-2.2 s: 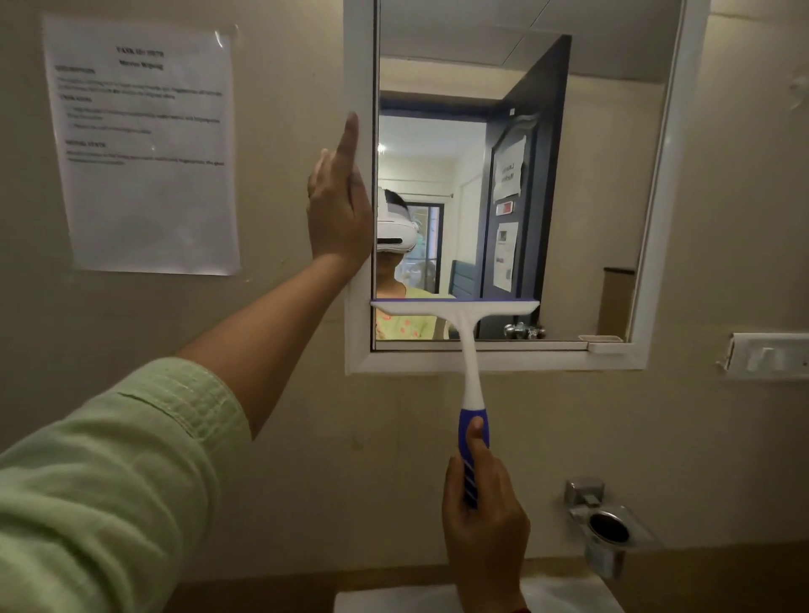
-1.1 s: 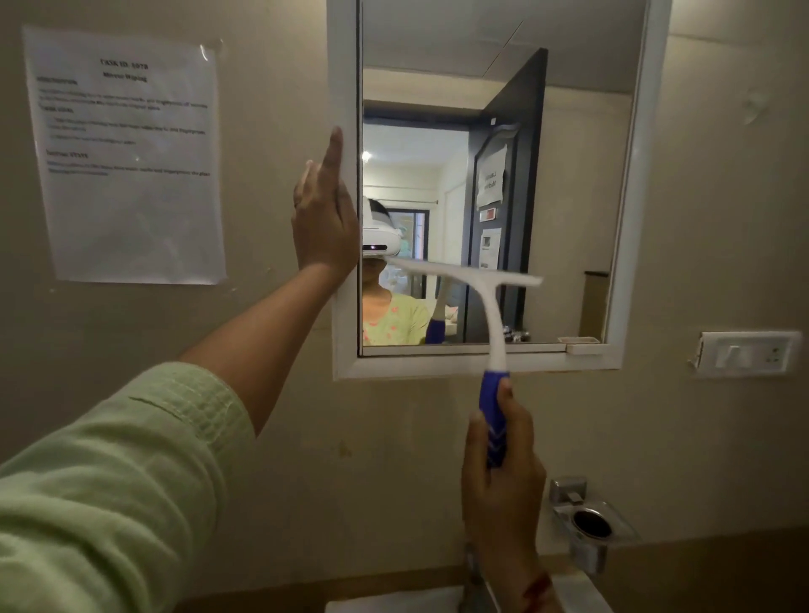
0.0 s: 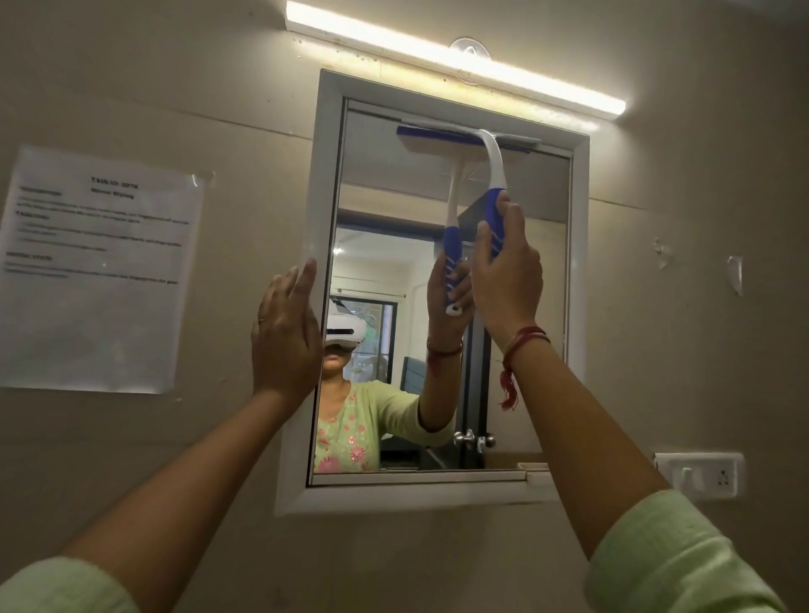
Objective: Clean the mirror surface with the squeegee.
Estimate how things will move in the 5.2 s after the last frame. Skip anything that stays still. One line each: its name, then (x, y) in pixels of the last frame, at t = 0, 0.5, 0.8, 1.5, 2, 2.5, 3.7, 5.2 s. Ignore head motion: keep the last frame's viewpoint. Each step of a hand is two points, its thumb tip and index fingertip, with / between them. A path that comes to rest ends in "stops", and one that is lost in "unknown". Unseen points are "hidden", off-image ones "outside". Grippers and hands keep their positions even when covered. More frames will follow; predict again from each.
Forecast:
white squeegee with blue handle: (497, 177) (484, 193) (484, 183) (478, 281) (479, 370) (487, 474) (489, 555) (543, 198)
right hand: (482, 223)/(502, 198) (466, 241)/(486, 217) (464, 230)/(487, 205) (456, 340)/(474, 311) (455, 438)/(475, 408) (459, 565)/(485, 519) outside (532, 244)/(551, 220)

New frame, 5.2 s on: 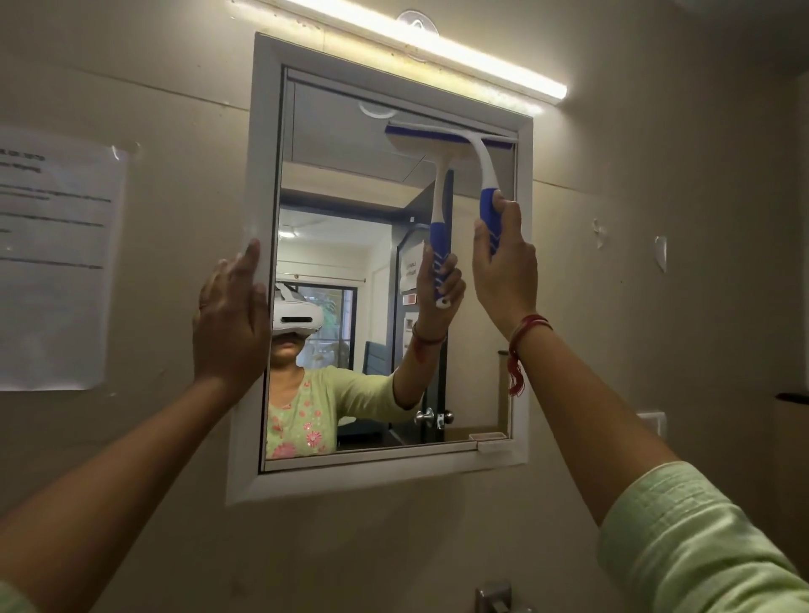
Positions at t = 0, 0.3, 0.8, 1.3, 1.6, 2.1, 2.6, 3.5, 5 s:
white squeegee with blue handle: (488, 177) (488, 172) (489, 189) (489, 224) (489, 259) (491, 322) (491, 378) (495, 466) (518, 525)
right hand: (479, 223)/(496, 200) (479, 219)/(495, 196) (478, 234)/(493, 211) (477, 271)/(492, 249) (478, 310)/(491, 286) (480, 376)/(497, 349) (477, 439)/(497, 409) (480, 547)/(497, 506) outside/(524, 586)

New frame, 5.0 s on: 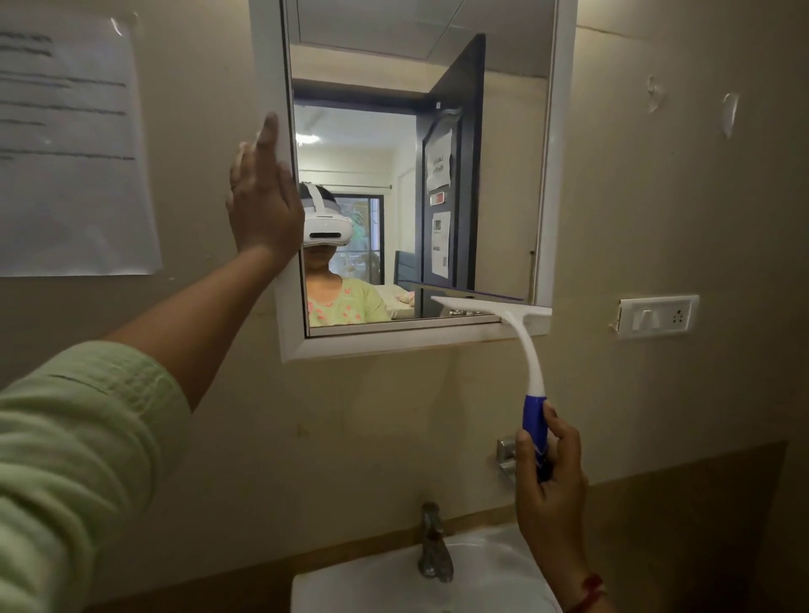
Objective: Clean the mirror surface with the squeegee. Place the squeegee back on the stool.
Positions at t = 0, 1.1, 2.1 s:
white squeegee with blue handle: (532, 370) outside outside
left hand: (278, 161)/(265, 116) outside/(104, 567) outside
right hand: (518, 441)/(534, 413) outside outside

